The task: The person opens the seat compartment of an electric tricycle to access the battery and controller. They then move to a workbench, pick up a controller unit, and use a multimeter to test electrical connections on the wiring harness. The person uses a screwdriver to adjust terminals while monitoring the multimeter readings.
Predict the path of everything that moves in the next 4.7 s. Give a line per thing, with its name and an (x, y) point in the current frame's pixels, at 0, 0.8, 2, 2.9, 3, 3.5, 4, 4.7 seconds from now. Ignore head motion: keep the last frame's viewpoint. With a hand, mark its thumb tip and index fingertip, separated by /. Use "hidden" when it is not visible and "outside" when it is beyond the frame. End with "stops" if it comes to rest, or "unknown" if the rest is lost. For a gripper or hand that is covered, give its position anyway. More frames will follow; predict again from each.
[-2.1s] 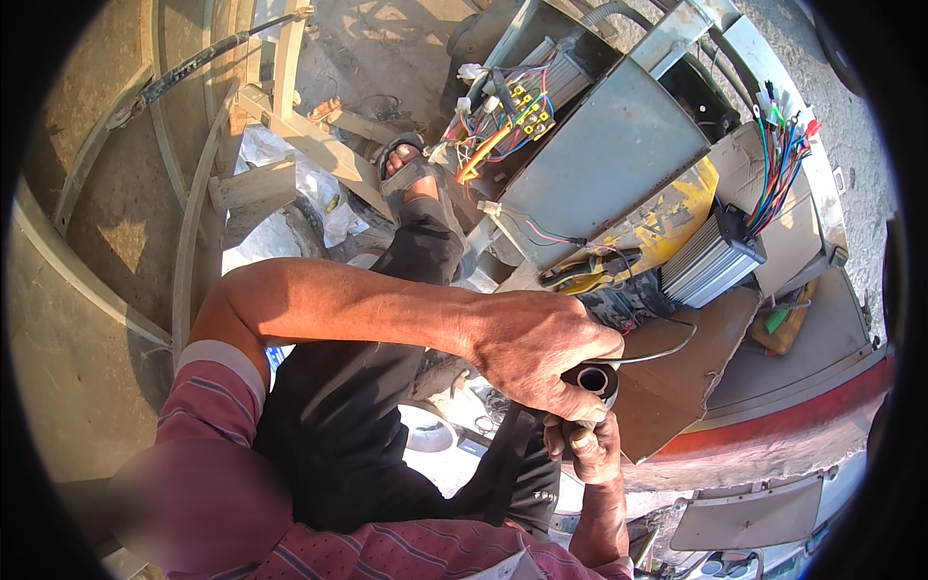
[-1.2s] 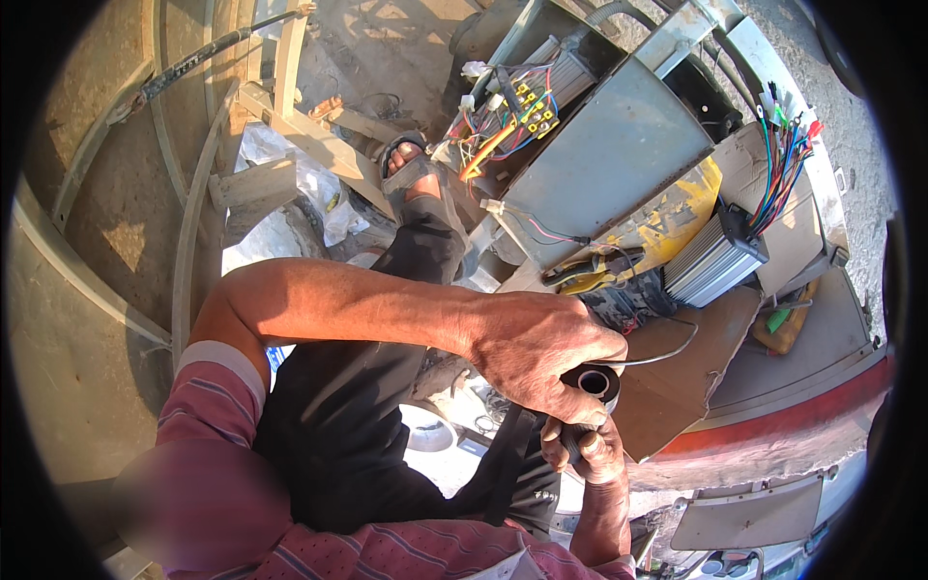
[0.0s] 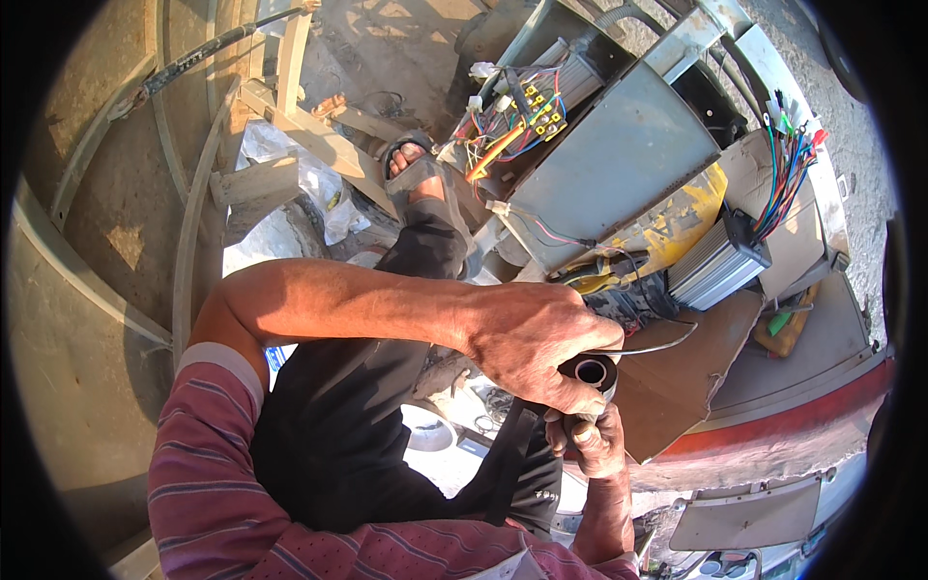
black throttle grip with cable: (587, 387) (573, 348) (583, 327) (652, 351) (652, 349) (641, 346) (630, 339) (630, 339)
left hand: (591, 405)/(573, 367) (576, 373)/(571, 331) (581, 358)/(589, 312) (476, 152)/(474, 150) (472, 156)/(471, 155) (461, 173)/(464, 176) stops
right hand: (583, 431)/(553, 420) (587, 403)/(547, 397) (577, 392)/(565, 382) (641, 356)/(629, 367) (642, 351)/(629, 361) (614, 370)/(617, 366) (558, 433)/(577, 413) (551, 468)/(567, 460)

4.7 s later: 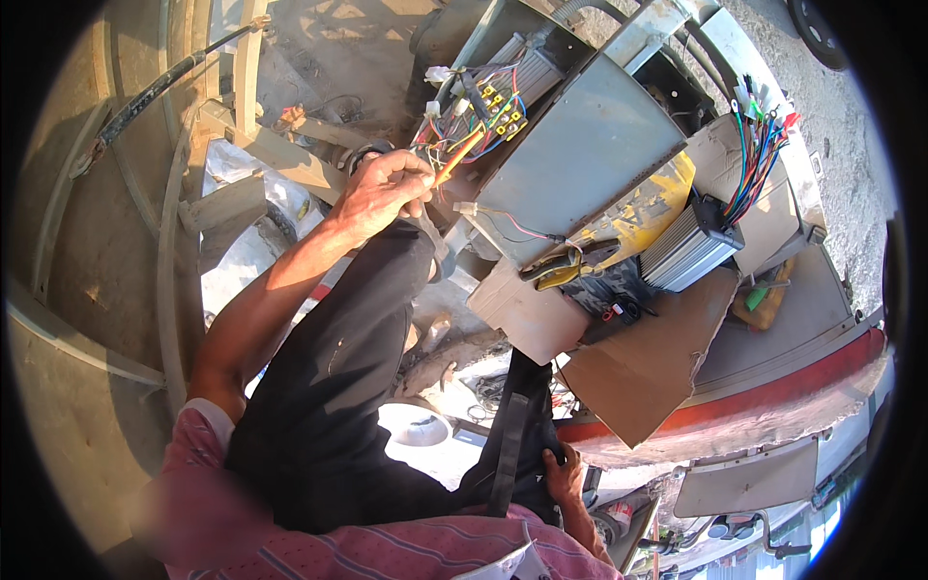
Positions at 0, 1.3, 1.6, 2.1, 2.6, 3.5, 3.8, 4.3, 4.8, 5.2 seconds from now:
metal T-handle socket wrench: (767, 284) (767, 284) (767, 284) (767, 284) (767, 284) (756, 287) (778, 292) (814, 353) (790, 369) (498, 206)
yellow terminal block with wiring harness: (499, 112) (490, 110) (495, 110) (489, 110) (485, 111) (495, 108) (485, 110) (479, 108) (484, 109) (492, 109)
left hand: (428, 180)/(432, 182) (441, 166)/(448, 156) (444, 170)/(451, 156) (431, 171)/(437, 161) (427, 172)/(435, 165) (443, 190)/(447, 180) (433, 186)/(438, 178) (424, 184)/(428, 179) (421, 172)/(426, 153) (445, 260)/(444, 159)
right hand: (547, 453)/(561, 443) (527, 313)/(526, 298) (527, 311)/(526, 299) (562, 326)/(556, 321) (576, 328)/(569, 324) (761, 287)/(770, 283) (779, 287)/(780, 290) (835, 421)/(824, 411) (799, 481)/(793, 473) (653, 338)/(634, 324)

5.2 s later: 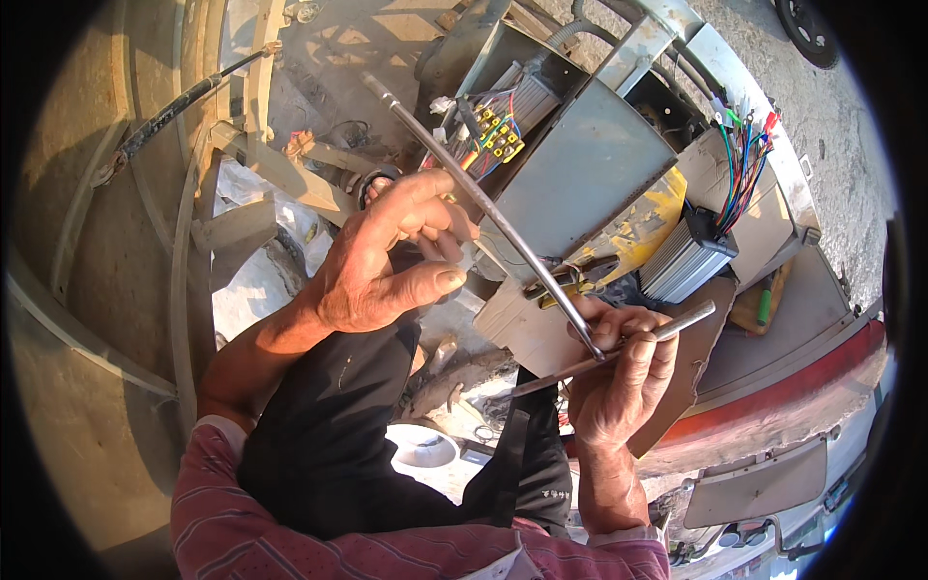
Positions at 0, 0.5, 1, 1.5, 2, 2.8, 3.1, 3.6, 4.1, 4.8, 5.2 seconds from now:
metal T-handle socket wrench: (500, 225) (320, 120) (305, 125) (318, 175) (333, 196) (327, 177) (331, 168) (345, 175) (346, 158) (331, 174) (337, 168)
left hand: (453, 277)/(451, 184) (328, 245)/(335, 155) (275, 191)/(313, 198) (236, 235)/(280, 214) (249, 247)/(276, 226) (276, 208)/(297, 196) (252, 221)/(275, 203) (323, 256)/(323, 210) (337, 264)/(328, 251) (300, 271)/(316, 292) (188, 170)/(238, 244)
right hand: (649, 343)/(631, 331) (341, 252)/(338, 217) (463, 147)/(526, 73) (518, 132)/(545, 76) (504, 137)/(534, 92) (506, 144)/(512, 129) (517, 149)/(507, 127) (513, 151)/(505, 124) (514, 151)/(511, 128) (502, 137)/(513, 129) (504, 141)/(509, 130)

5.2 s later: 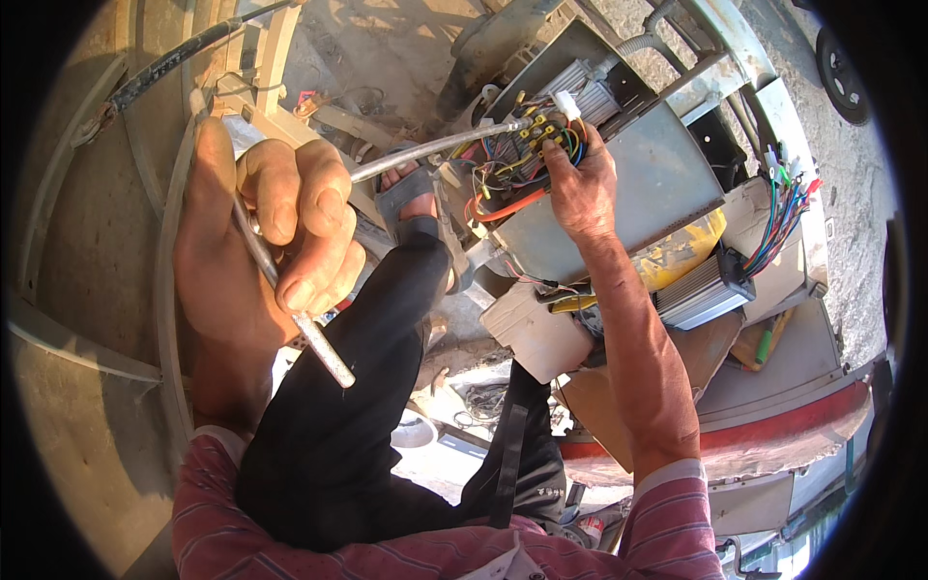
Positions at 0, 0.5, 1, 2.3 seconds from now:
metal T-handle socket wrench: (399, 157) (410, 190) (455, 199) (425, 147)
left hand: (193, 132)/(260, 245) (184, 199)/(287, 320) (412, 338)/(376, 330) (220, 114)/(233, 210)

